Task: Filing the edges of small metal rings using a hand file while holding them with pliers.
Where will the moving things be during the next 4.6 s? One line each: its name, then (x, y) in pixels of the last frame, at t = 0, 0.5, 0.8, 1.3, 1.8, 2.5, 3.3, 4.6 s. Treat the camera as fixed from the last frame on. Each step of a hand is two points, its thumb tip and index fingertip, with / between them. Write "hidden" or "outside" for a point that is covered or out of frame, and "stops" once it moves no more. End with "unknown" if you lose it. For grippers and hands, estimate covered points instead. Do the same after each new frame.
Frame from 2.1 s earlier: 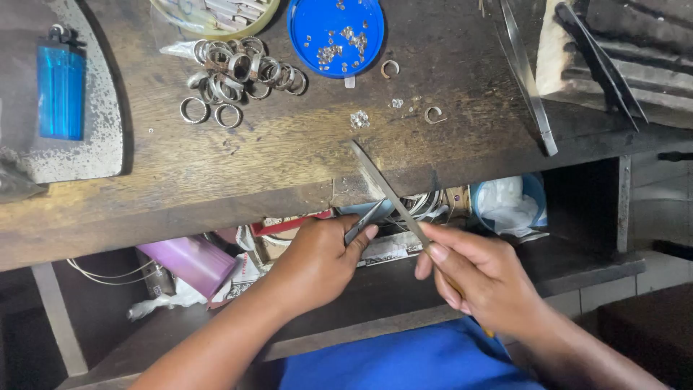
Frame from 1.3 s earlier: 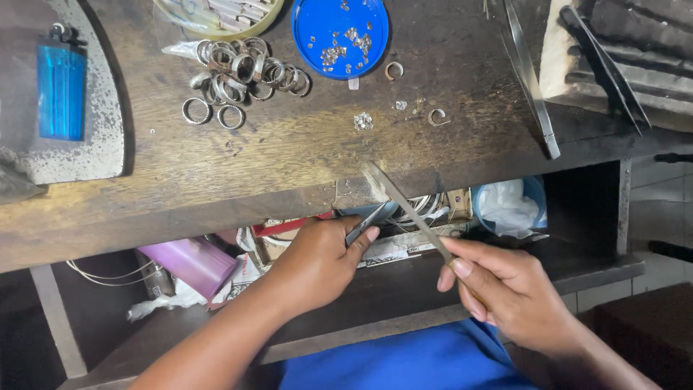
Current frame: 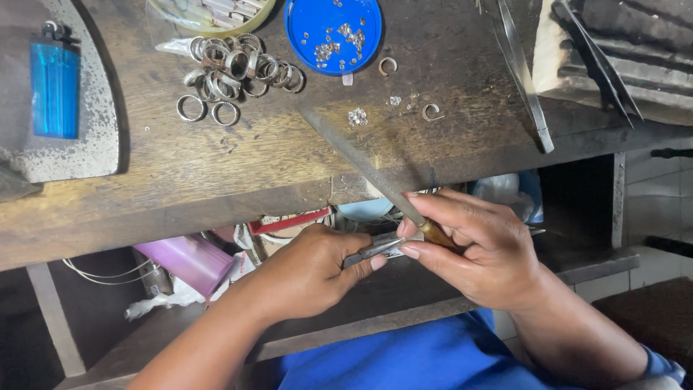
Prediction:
metal hand file with wooden handle: (397, 199) (404, 197) (403, 197) (398, 195) (397, 195) (427, 255) (433, 252) (407, 220)
needle-nose pliers: (353, 259) (355, 261) (355, 260) (355, 258) (354, 256) (355, 233) stops
tiny metal ring piece: (402, 242) (406, 244) (405, 243) (402, 240) (401, 238) (383, 198) stops
left hand: (383, 264)/(364, 270) (385, 269)/(363, 273) (385, 268)/(364, 272) (384, 265)/(367, 267) (384, 262)/(371, 261) (377, 230)/(380, 232) (376, 229)/(378, 239) (376, 231)/(377, 244)
right hand: (407, 247)/(414, 200) (409, 246)/(423, 200) (407, 248)/(417, 199) (408, 245)/(416, 196) (405, 242)/(414, 195) (448, 280)/(430, 247) (453, 277)/(435, 242) (428, 246)/(409, 212)

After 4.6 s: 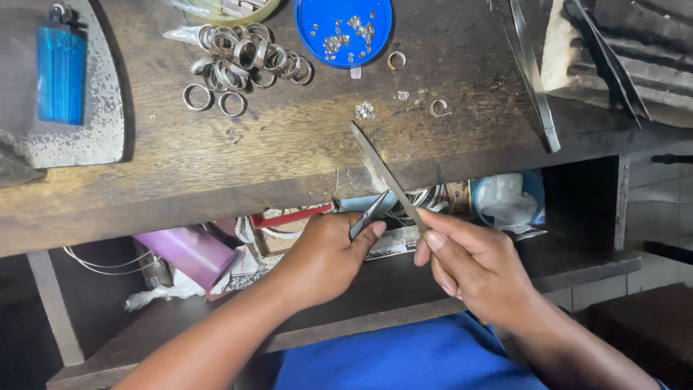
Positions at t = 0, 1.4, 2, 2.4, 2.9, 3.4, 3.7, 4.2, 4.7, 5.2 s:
metal hand file with wooden handle: (413, 214) (411, 208) (414, 193) (415, 193) (409, 197) (409, 194) (430, 184) (430, 243) (425, 233) (421, 227)
needle-nose pliers: (357, 227) (357, 227) (363, 257) (364, 259) (364, 259) (364, 258) (352, 231) stops
tiny metal ring piece: (388, 191) (389, 193) (413, 242) (416, 243) (414, 242) (415, 241) (388, 201) (389, 195) stops
left hand: (381, 225)/(381, 238) (380, 224)/(371, 245) (394, 265)/(375, 271) (396, 268)/(383, 266) (395, 267)/(385, 263) (397, 265)/(383, 260) (378, 228)/(360, 250) (379, 222)/(373, 230) (377, 222)/(368, 237) (377, 223)/(364, 243)
right hand: (434, 242)/(415, 207) (430, 230)/(411, 197) (417, 242)/(424, 196) (422, 243)/(426, 198) (419, 247)/(426, 202) (419, 244)/(426, 198) (431, 237)/(442, 183) (450, 267)/(432, 233) (446, 254)/(427, 221) (440, 250)/(423, 216)

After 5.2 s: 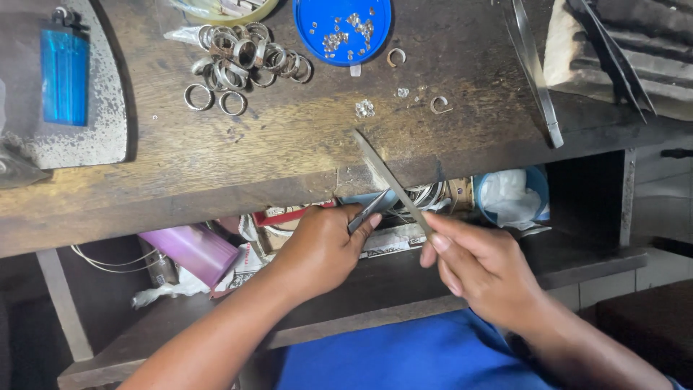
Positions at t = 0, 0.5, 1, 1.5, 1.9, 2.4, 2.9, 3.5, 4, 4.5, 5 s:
metal hand file with wooden handle: (420, 222) (428, 231) (430, 231) (422, 224) (438, 242) (436, 239) (438, 243) (426, 216) (418, 215) (412, 209) (419, 184)
needle-nose pliers: (355, 223) (355, 222) (355, 223) (356, 223) (356, 223) (355, 222) (356, 223) (355, 222) (354, 223) (353, 224) (358, 243)
tiny metal ring piece: (389, 190) (390, 190) (390, 190) (390, 189) (390, 190) (389, 189) (390, 190) (391, 189) (391, 190) (389, 190) (407, 223)
left hand: (376, 219)/(365, 238) (377, 218)/(361, 241) (377, 219)/(365, 241) (379, 219)/(359, 244) (378, 221)/(355, 246) (379, 219)/(355, 245) (378, 221)/(359, 246) (377, 220)/(356, 245) (377, 221)/(352, 245) (376, 221)/(355, 244) (365, 250)/(360, 244)
right hand: (440, 245)/(422, 211) (447, 254)/(428, 221) (449, 254)/(430, 221) (441, 247)/(423, 213) (454, 261)/(434, 230) (454, 262)/(435, 230) (455, 264)/(436, 232) (450, 233)/(425, 206) (438, 235)/(416, 204) (433, 230)/(412, 199) (420, 236)/(428, 185)

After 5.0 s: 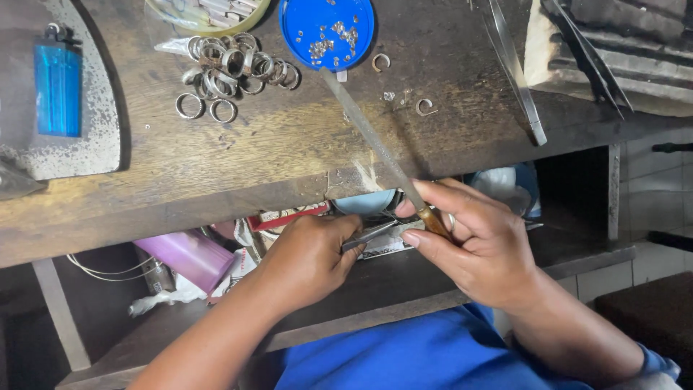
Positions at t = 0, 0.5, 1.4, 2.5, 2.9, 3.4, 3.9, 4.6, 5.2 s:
metal hand file with wooden handle: (405, 183) (400, 181) (406, 175) (403, 180) (403, 175) (428, 253) (426, 244) (419, 148) (461, 79)
needle-nose pliers: (350, 244) (351, 247) (352, 248) (352, 248) (349, 242) (346, 227) (347, 227) (355, 250) (338, 238)
tiny metal ring piece: (396, 222) (397, 228) (399, 224) (397, 223) (395, 215) (377, 191) (378, 191) (402, 224) (372, 212)
left hand: (356, 250)/(351, 245) (361, 255)/(353, 251) (380, 250)/(357, 257) (382, 249)/(358, 257) (376, 241)/(359, 251) (371, 222)/(361, 242) (369, 223)/(363, 244) (386, 252)/(365, 260) (375, 230)/(357, 244)
right hand: (408, 235)/(413, 184) (400, 232)/(411, 184) (407, 223)/(417, 179) (408, 224)/(418, 182) (407, 219)/(415, 174) (449, 273)/(425, 243) (447, 265)/(427, 234) (413, 201)/(410, 143) (447, 111)/(443, 65)

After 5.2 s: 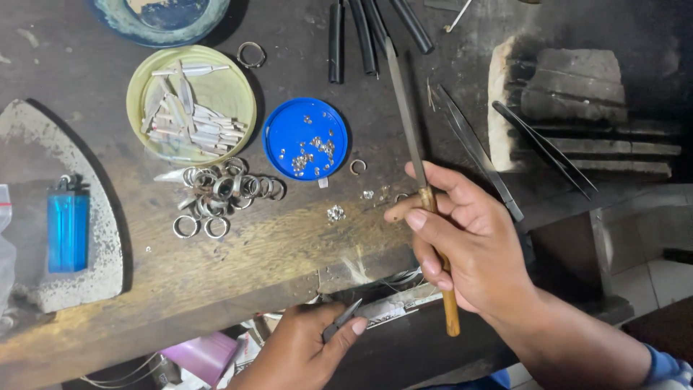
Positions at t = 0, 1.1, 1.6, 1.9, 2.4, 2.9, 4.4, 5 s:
metal hand file with wooden handle: (423, 186) (422, 182) (421, 183) (421, 184) (424, 184) (395, 233) (365, 269) (392, 243)
needle-nose pliers: (329, 330) (331, 326) (332, 327) (332, 328) (333, 329) (326, 336) (303, 337) (340, 343)
tiny metal ring piece: (361, 300) (361, 298) (362, 297) (362, 298) (363, 300) hidden (353, 321) (375, 301)
left hand: (363, 321)/(349, 333) (367, 319)/(339, 336) (367, 317)/(343, 335) (368, 318)/(341, 335) (368, 319)/(347, 338) (371, 333)/(381, 311) (347, 322)/(349, 333) (367, 337)/(368, 322)
right hand: (414, 216)/(407, 173) (407, 221)/(405, 172) (404, 224)/(405, 170) (407, 221)/(403, 170) (410, 219)/(406, 172) (386, 291)/(388, 220) (372, 326)/(375, 264) (383, 301)/(379, 228)

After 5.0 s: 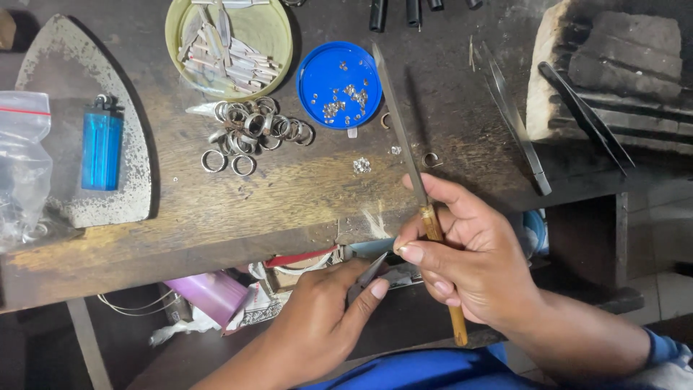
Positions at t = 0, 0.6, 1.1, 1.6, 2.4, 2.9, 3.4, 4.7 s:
metal hand file with wooden handle: (421, 195) (418, 191) (415, 192) (410, 198) (410, 201) (408, 200) (442, 272) (411, 276)
needle-nose pliers: (356, 290) (357, 288) (356, 288) (356, 294) (357, 297) (356, 292) (358, 272) (366, 271)
tiny metal ring piece: (397, 251) (392, 251) (392, 252) (397, 259) (399, 264) (394, 259) (386, 236) (386, 231)
left hand: (385, 285)/(385, 276) (381, 282)/(376, 275) (379, 282)/(371, 281) (385, 290)/(366, 305) (388, 294)/(368, 304) (384, 288)/(368, 299) (383, 268)/(383, 275) (387, 264)/(379, 291)
right hand: (406, 251)/(408, 180) (400, 253)/(409, 179) (401, 256)/(410, 183) (402, 269)/(405, 196) (401, 272)/(403, 200) (399, 269)/(402, 197) (459, 293)/(439, 251) (424, 299)/(410, 258)

